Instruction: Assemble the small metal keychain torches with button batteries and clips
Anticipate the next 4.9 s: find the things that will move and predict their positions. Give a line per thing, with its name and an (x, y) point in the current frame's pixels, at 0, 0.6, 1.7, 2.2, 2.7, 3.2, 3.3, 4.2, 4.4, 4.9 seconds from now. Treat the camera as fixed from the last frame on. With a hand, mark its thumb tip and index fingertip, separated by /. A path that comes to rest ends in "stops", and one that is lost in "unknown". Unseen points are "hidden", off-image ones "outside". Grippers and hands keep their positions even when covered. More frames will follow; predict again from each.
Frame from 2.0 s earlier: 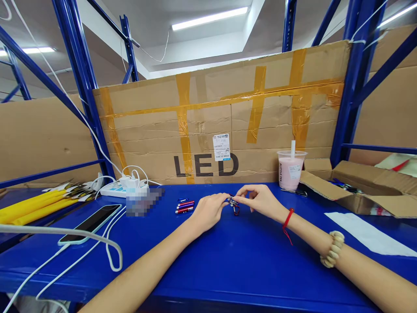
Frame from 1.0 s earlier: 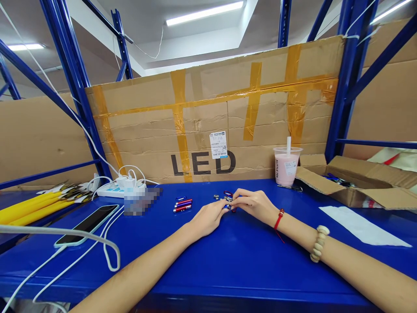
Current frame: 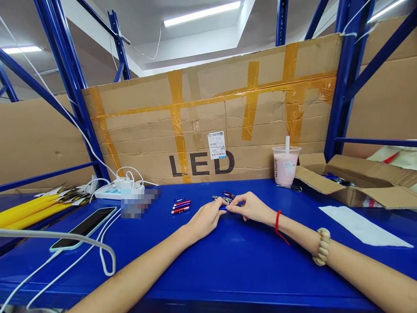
left hand: (226, 211)/(227, 210) (223, 207)/(226, 205) (227, 211)/(232, 212) (224, 206)/(228, 207) (226, 205)/(229, 205) (229, 213)/(232, 212) (227, 211)/(230, 212) (227, 208)/(233, 207) (223, 202)/(228, 202) (225, 204)/(231, 204)
right hand: (226, 207)/(230, 212) (229, 206)/(228, 204) (230, 212)/(234, 212) (225, 203)/(230, 210) (227, 201)/(232, 208) (230, 212)/(236, 211) (227, 210)/(235, 210) (228, 205)/(236, 211) (227, 200)/(230, 199) (232, 199)/(231, 201)

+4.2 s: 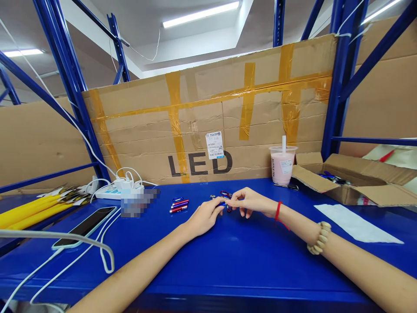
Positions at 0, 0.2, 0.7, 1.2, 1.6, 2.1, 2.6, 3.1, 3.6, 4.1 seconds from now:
blue metal keychain torch with clip: (223, 203) (222, 198) (223, 201) (223, 206) (223, 208) (223, 206) (224, 212) (222, 208) stops
left hand: (223, 206)/(229, 206) (220, 201)/(225, 201) (221, 203)/(227, 203) (223, 209)/(225, 210) (223, 210)/(228, 209) (223, 208)/(229, 204) (225, 214)/(224, 214) (222, 211)/(223, 211) (220, 209)/(227, 204) (220, 210)/(225, 205)
right hand: (223, 204)/(232, 210) (223, 199)/(226, 198) (228, 198)/(227, 200) (228, 204)/(230, 206) (227, 206)/(231, 207) (226, 207)/(229, 207) (228, 216)/(231, 212) (225, 209)/(229, 212) stops

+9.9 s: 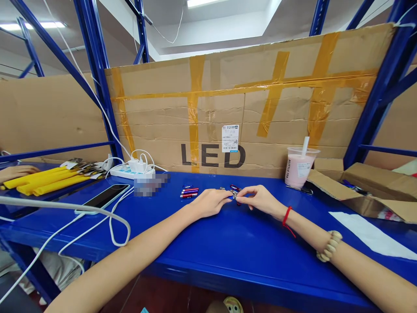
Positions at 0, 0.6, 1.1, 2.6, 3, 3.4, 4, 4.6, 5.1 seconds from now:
left hand: (230, 200)/(234, 198) (230, 199)/(232, 196) (230, 197)/(234, 192) (230, 196)/(236, 191) (229, 197)/(235, 195) (229, 195)/(234, 193) (228, 195)/(233, 193) (228, 195)/(232, 194) (227, 193)/(231, 189)
right hand: (235, 199)/(236, 201) (234, 197)/(237, 204) (234, 193)/(235, 199) (237, 195)/(237, 194) (235, 197)/(238, 195) (234, 196)/(236, 193) stops

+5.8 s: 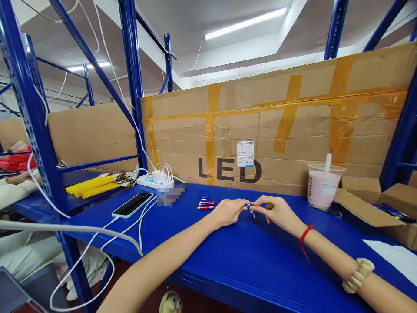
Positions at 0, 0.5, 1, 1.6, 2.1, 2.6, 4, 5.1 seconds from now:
left hand: (246, 210)/(250, 205) (246, 211)/(251, 208) (245, 208)/(248, 206) (246, 207)/(250, 205) (243, 208)/(247, 206) (246, 213)/(246, 211) (248, 215)/(249, 212) (248, 218)/(248, 219)
right hand: (251, 209)/(252, 210) (251, 209)/(251, 213) (251, 205)/(248, 208) (252, 205)/(248, 209) (250, 207)/(248, 209) (250, 212)/(251, 213) (251, 209)/(252, 213) (254, 213)/(260, 226)

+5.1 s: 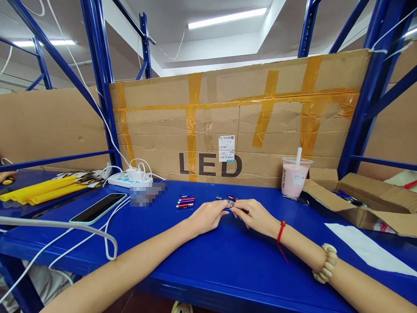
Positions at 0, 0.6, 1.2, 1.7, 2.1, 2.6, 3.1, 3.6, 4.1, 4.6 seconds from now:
left hand: (227, 212)/(227, 213) (229, 208)/(234, 204) (228, 209)/(232, 204) (227, 209)/(231, 205) (227, 209)/(231, 205) (226, 210)/(231, 206) (224, 203)/(229, 199) (226, 204)/(229, 202) stops
right hand: (232, 207)/(237, 219) (232, 202)/(238, 216) (231, 204)/(236, 216) (231, 204)/(236, 216) (231, 205)/(236, 217) (231, 205)/(236, 216) (233, 202)/(233, 198) (235, 201)/(232, 199) (236, 201)/(232, 203) (236, 200)/(233, 203)

